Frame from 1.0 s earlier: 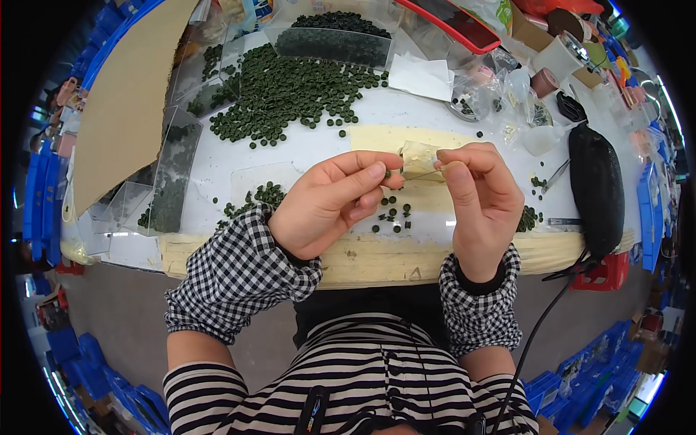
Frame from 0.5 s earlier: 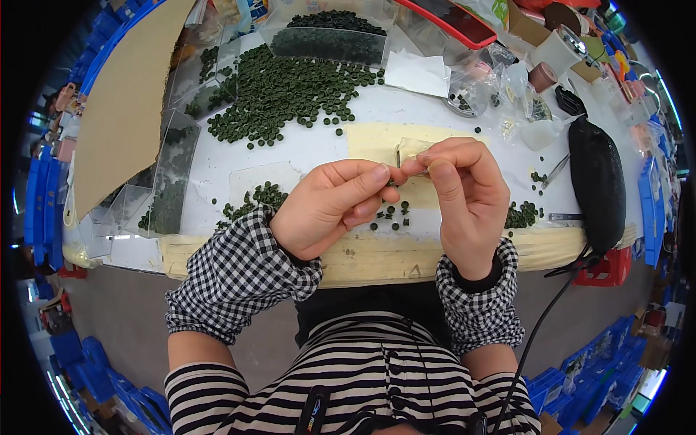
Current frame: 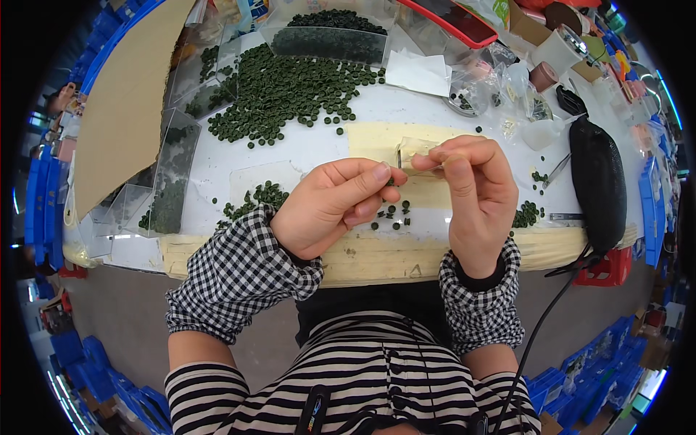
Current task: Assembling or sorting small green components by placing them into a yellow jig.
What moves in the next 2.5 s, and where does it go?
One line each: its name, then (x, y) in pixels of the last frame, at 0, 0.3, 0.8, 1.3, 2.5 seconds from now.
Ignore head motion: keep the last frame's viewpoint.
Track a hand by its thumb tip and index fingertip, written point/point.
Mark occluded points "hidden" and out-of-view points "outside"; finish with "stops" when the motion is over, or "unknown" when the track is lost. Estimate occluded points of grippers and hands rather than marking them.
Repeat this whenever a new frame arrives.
small green round component: (391, 181) (394, 181) (398, 179) (397, 179) (405, 185)
left hand: (379, 169)/(400, 179) (378, 168)/(396, 174) (378, 175)/(395, 169) (381, 176)/(397, 172) (385, 182)/(403, 181)
right hand: (449, 159)/(447, 158) (466, 145)/(475, 143) (516, 196)/(521, 190) (513, 189)/(516, 183) (418, 194)/(422, 182)

